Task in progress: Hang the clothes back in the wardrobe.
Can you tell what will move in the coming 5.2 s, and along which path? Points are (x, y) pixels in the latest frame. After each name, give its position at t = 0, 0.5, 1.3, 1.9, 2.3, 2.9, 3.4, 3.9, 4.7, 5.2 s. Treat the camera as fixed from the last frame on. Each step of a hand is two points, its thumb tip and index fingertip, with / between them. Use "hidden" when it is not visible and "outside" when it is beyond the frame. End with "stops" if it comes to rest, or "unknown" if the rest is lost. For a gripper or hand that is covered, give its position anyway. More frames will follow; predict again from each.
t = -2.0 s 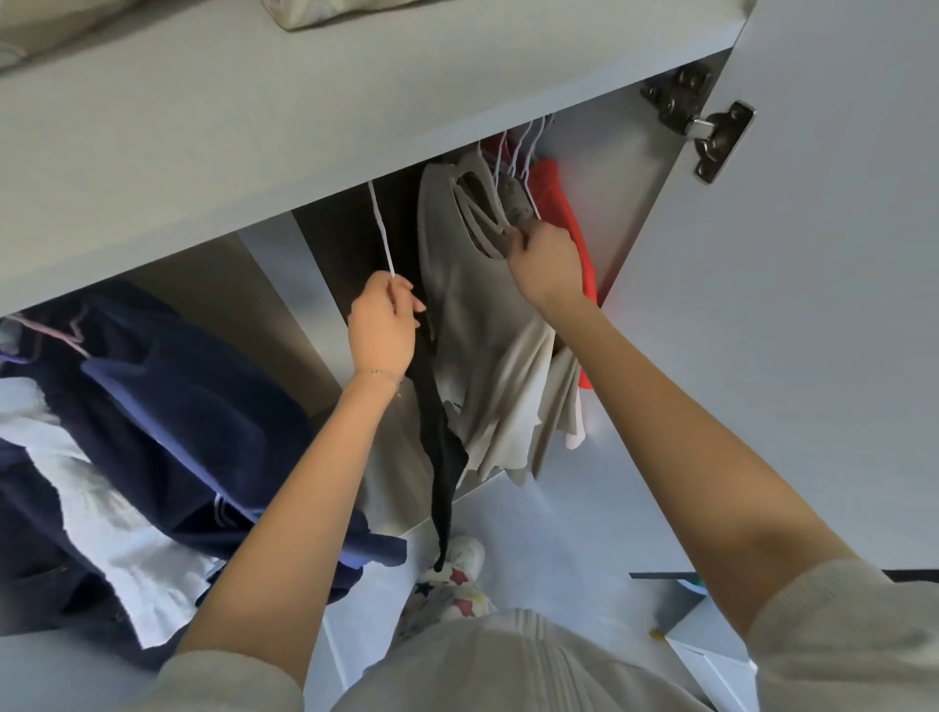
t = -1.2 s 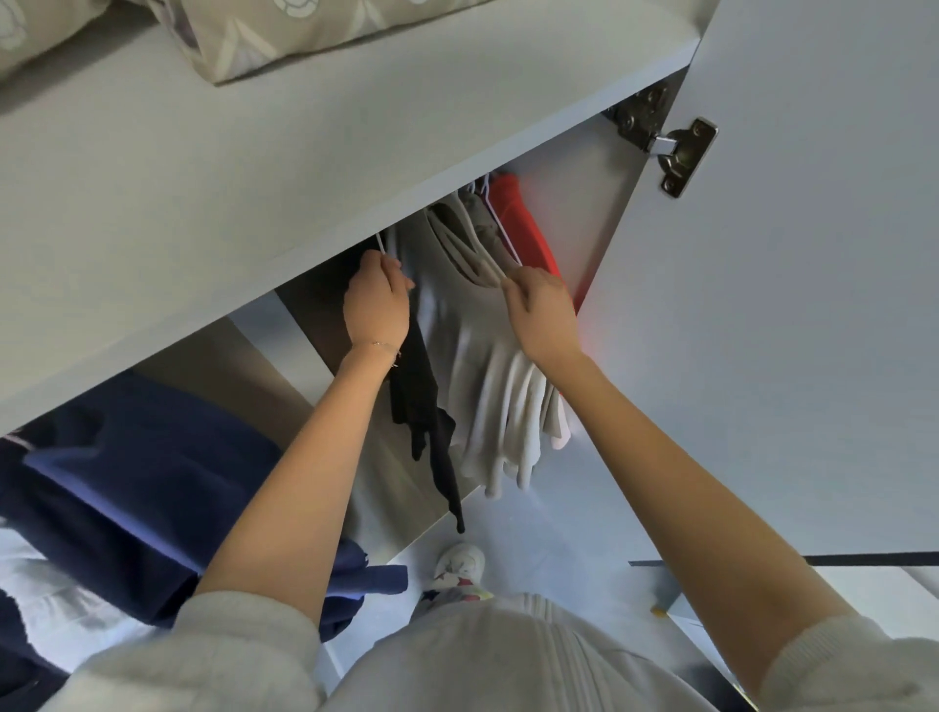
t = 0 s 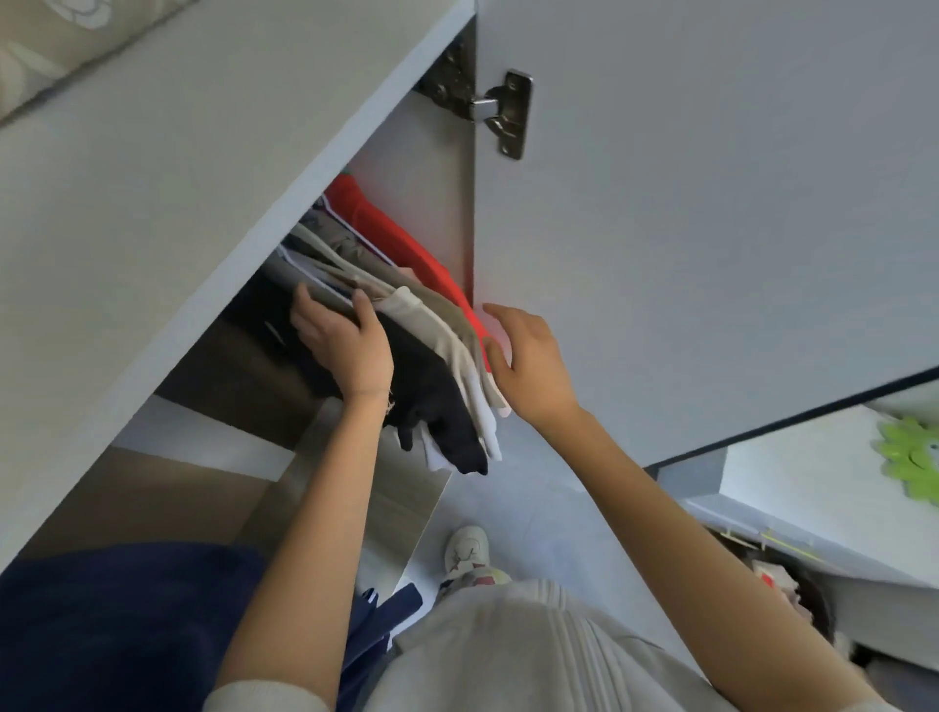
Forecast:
black top on white hanger: (411, 374) (346, 345) stops
left hand: (359, 296)/(312, 284) (591, 426)/(581, 377) outside outside outside outside outside outside outside outside
right hand: (493, 339)/(485, 315) (698, 494)/(712, 448) outside outside unknown

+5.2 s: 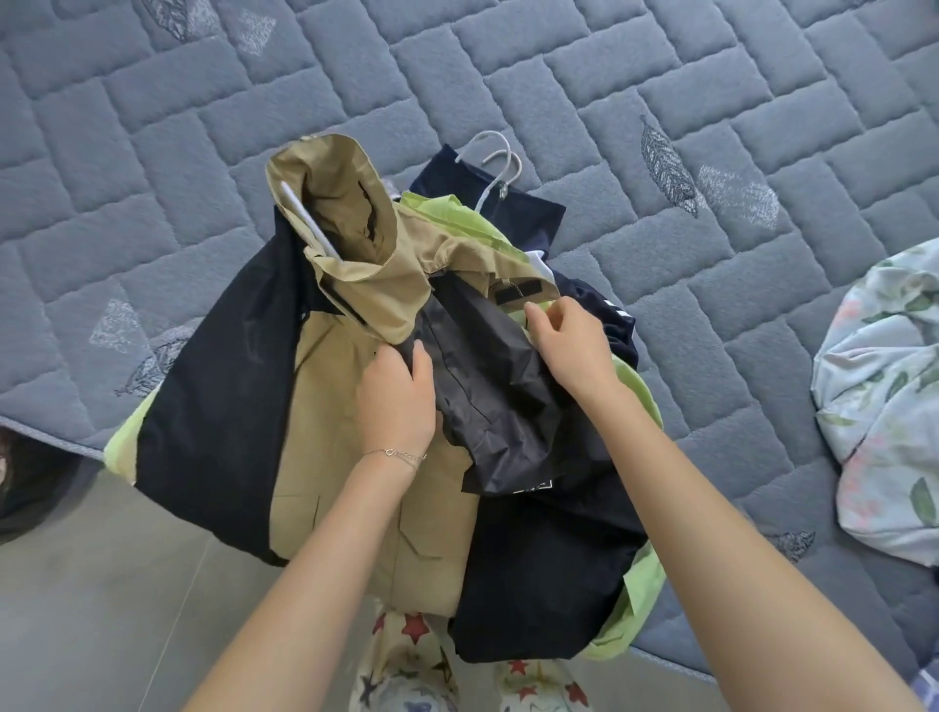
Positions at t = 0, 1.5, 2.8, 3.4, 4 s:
tan and black jacket: (359, 433) outside outside outside outside

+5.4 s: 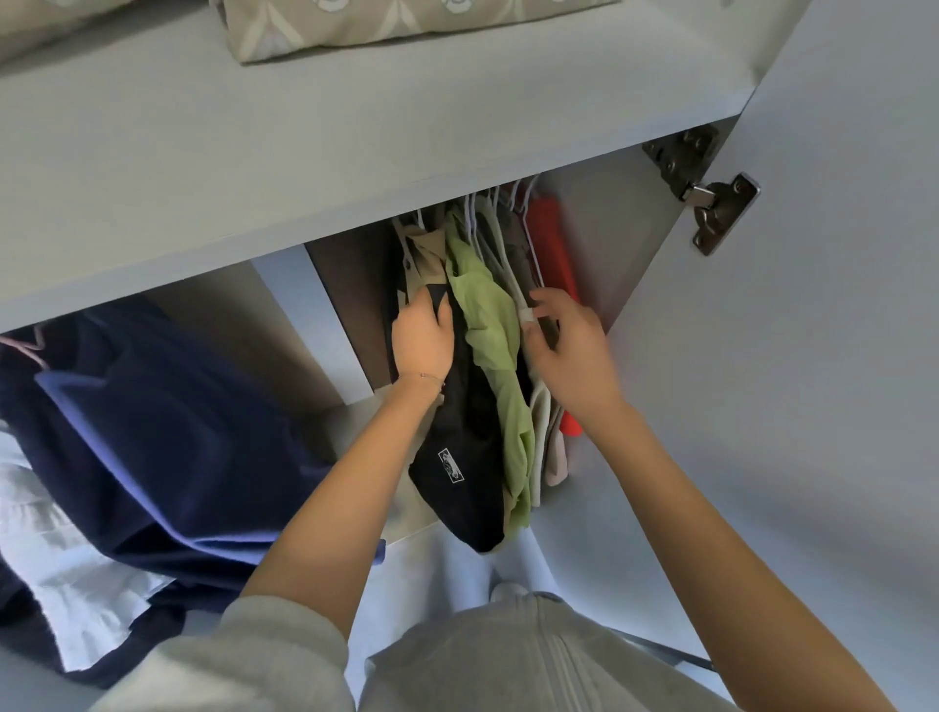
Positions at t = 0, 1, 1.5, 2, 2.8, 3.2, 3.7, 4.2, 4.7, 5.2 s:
tan and black jacket: (455, 411) (451, 378) stops
left hand: (440, 295)/(435, 313) (545, 505)/(552, 443) outside unknown
right hand: (532, 325)/(533, 296) (637, 586)/(680, 547) outside unknown

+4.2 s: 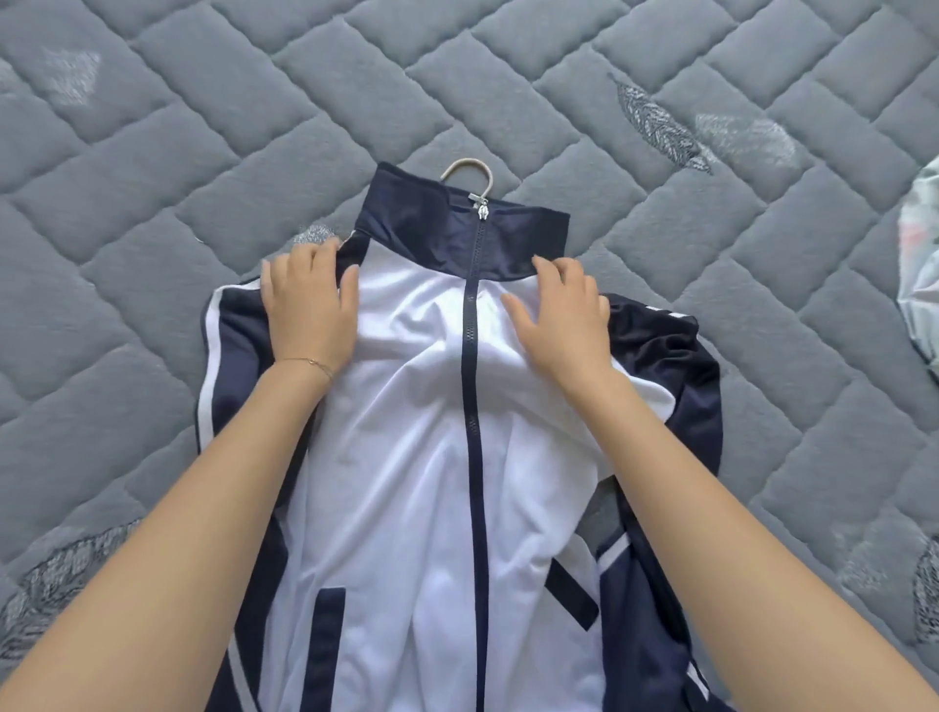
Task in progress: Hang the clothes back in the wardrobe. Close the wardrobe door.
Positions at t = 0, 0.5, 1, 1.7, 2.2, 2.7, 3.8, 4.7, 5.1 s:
white and navy track jacket: (462, 470) (437, 549) hidden hidden hidden hidden hidden hidden hidden
left hand: (346, 268)/(330, 244) (249, 381)/(150, 441) unknown
right hand: (512, 291)/(540, 258) (486, 345)/(500, 364) unknown

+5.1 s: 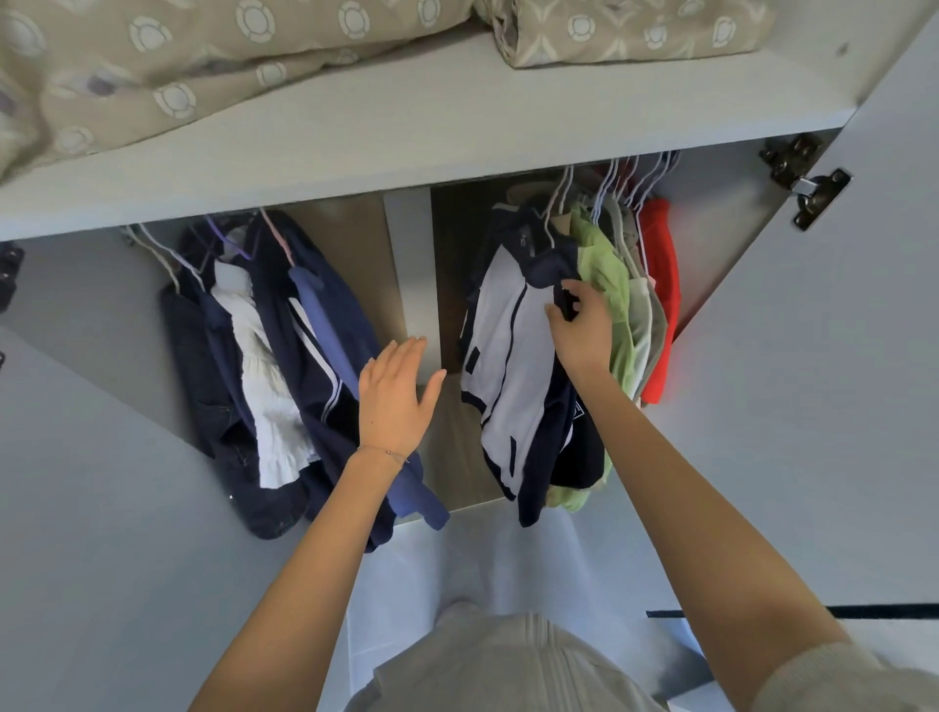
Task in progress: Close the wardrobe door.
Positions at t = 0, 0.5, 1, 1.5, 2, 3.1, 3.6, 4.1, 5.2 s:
white and navy track jacket: (521, 360) (523, 386) stops
glossy white wardrobe door: (103, 543) (103, 543) (103, 543) (103, 543) outside (191, 175) (182, 158) (223, 169) (190, 167)
left hand: (440, 371)/(420, 345) (410, 578)/(378, 525) outside unknown
right hand: (551, 311)/(564, 288) (516, 530)/(525, 470) outside outside outside (534, 466)/(551, 383) (528, 316)/(542, 255) (530, 299)/(547, 245) outside

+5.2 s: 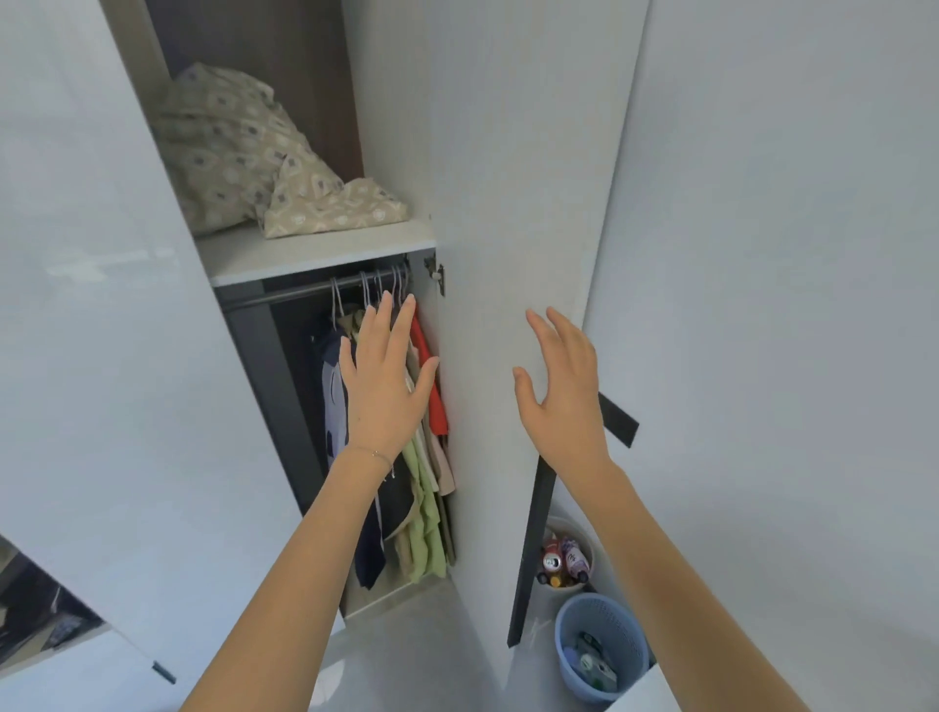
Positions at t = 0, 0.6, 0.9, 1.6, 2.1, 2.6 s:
white wardrobe door with black handle: (521, 294) (500, 305) (390, 311) (300, 272) (308, 256) (307, 265)
left hand: (431, 355)/(406, 300) (411, 348)/(381, 290) (299, 363)/(263, 314) (174, 331)/(142, 288) (181, 327)/(154, 287) (174, 336)/(148, 292)
right hand: (526, 363)/(542, 308) (506, 357)/(537, 307) (378, 370)/(383, 318) (238, 328)/(232, 290) (248, 320)/(227, 277) (231, 324)/(226, 281)

